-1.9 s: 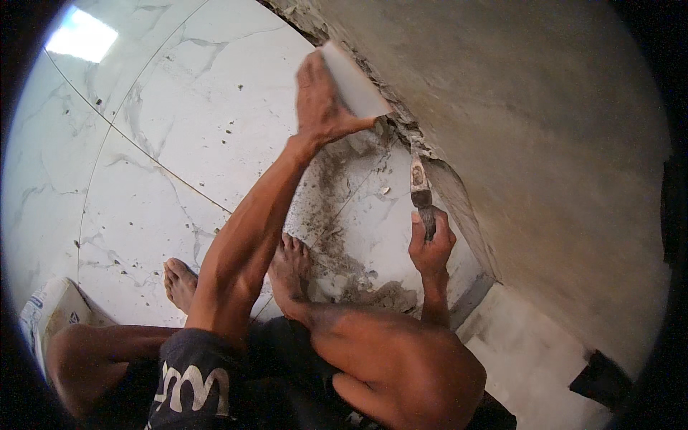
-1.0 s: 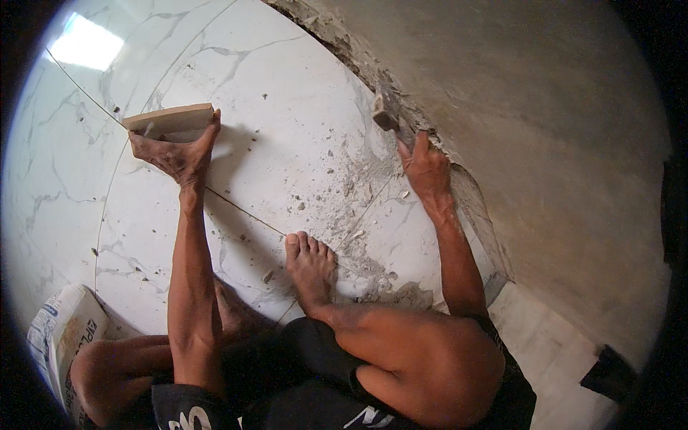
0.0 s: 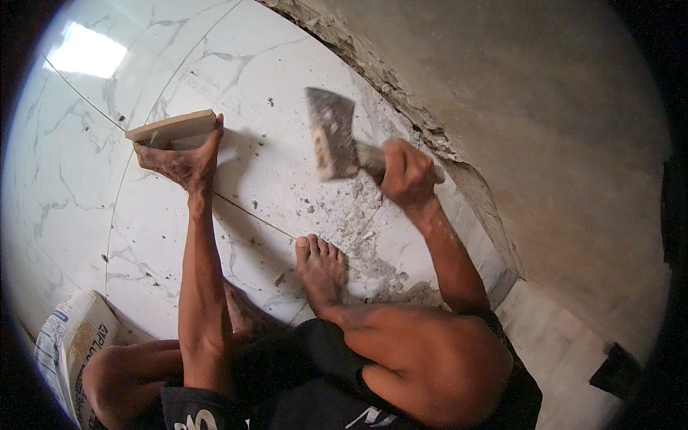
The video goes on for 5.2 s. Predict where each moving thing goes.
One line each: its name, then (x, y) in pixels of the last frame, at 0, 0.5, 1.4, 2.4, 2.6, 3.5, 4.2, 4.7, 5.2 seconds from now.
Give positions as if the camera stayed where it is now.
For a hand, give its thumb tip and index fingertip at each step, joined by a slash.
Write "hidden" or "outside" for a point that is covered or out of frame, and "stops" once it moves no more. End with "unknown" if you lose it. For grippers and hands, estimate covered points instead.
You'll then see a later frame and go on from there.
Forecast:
hatchet with wooden handle: (363, 156) (389, 104) (385, 141) (405, 135) (414, 131) (391, 116) (378, 106) (357, 93) (410, 150)
right hand: (376, 146)/(389, 141) (388, 126)/(407, 124) (384, 154)/(404, 145) (401, 156)/(422, 150) (408, 150)/(427, 145) (390, 136)/(408, 129) (379, 126)/(399, 124) (361, 112)/(381, 109) (404, 168)/(426, 157)

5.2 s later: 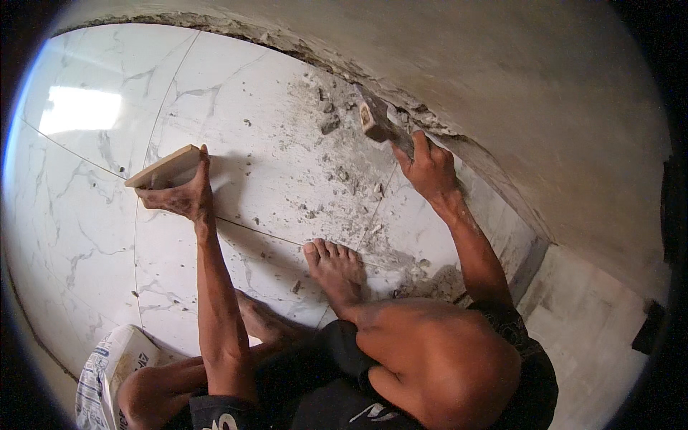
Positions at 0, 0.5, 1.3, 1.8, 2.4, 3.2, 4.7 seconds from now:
hatchet with wooden handle: (394, 134) (399, 155) (397, 156) (360, 159) (374, 98) (348, 79) (333, 75)
right hand: (393, 154)/(412, 138) (401, 154)/(416, 144) (406, 154)/(415, 147) (390, 153)/(394, 151) (394, 119)/(403, 110) (362, 104)/(377, 95) (350, 98)/(363, 91)

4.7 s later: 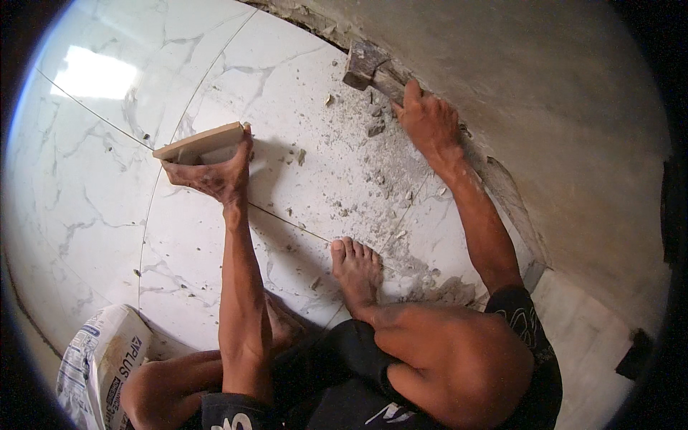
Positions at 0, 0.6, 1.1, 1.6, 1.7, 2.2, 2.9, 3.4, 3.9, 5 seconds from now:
hatchet with wooden handle: (385, 82) (362, 126) (383, 82) (398, 93) (397, 92) (390, 140) (396, 121) (365, 152) (396, 85) (385, 96)
right hand: (396, 107)/(411, 103) (377, 130)/(397, 119) (394, 104)/(411, 99) (400, 119)/(424, 114) (399, 117)/(421, 114) (399, 149)/(417, 140) (405, 141)/(421, 138) (384, 146)/(402, 144) (393, 105)/(418, 101) (388, 115)/(410, 112)

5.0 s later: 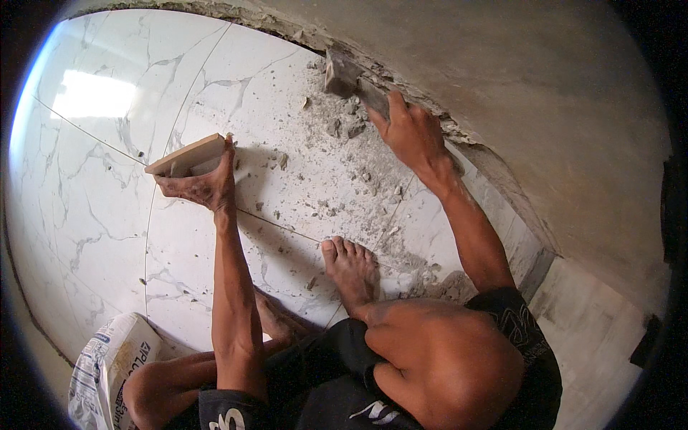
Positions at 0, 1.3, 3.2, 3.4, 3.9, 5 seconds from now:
hatchet with wooden handle: (367, 91) (418, 121) (417, 160) (436, 133) (424, 162) (438, 174)
right hand: (371, 111)/(394, 105) (428, 140)/(439, 134) (428, 164)/(438, 162) (437, 151)/(453, 143) (435, 166)/(447, 154) (448, 172)/(459, 164)

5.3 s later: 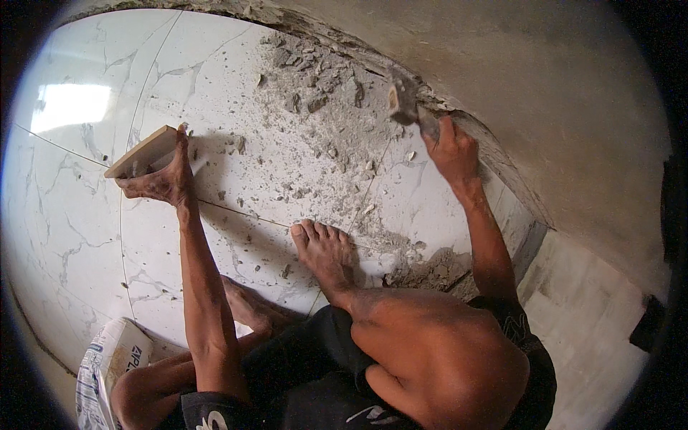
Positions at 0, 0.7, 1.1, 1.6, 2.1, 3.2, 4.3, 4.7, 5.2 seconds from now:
hatchet with wooden handle: (423, 116) (410, 135) (422, 128) (417, 106) (419, 137) (388, 112) (379, 94) (353, 111) (332, 90)
right hand: (426, 138)/(440, 126) (407, 131)/(426, 117) (416, 130)/(432, 115) (417, 123)/(435, 117) (420, 131)/(435, 120) (390, 124)/(410, 112) (381, 108)/(400, 99) (362, 118)/(382, 103) (342, 108)/(361, 89)

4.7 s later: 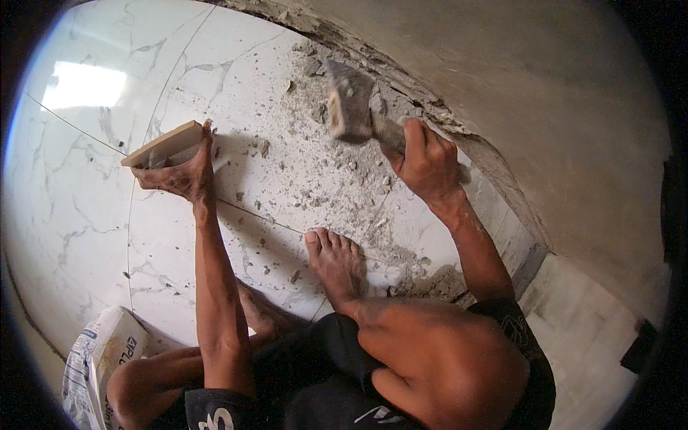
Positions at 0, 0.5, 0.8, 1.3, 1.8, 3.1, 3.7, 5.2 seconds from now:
small white tile piece: (166, 147) (168, 142) (168, 143) (167, 145) (168, 144) (167, 145) (171, 142) (345, 176)
hatchet with wooden handle: (380, 126) (362, 104) (376, 78) (348, 96) (350, 80) (378, 105) (383, 74) (395, 97)
left hand: (210, 126)/(134, 160) (213, 126)/(136, 159) (213, 127)/(135, 159) (214, 128)/(134, 159) (215, 127)/(134, 161) (211, 129)/(133, 160) (212, 126)/(135, 159) (205, 134)/(162, 136)
right hand: (388, 134)/(408, 121) (370, 123)/(391, 106) (390, 105)/(403, 96) (360, 108)/(378, 98) (359, 90)/(378, 81) (388, 119)/(406, 111) (385, 94)/(404, 87) (401, 119)/(422, 108)

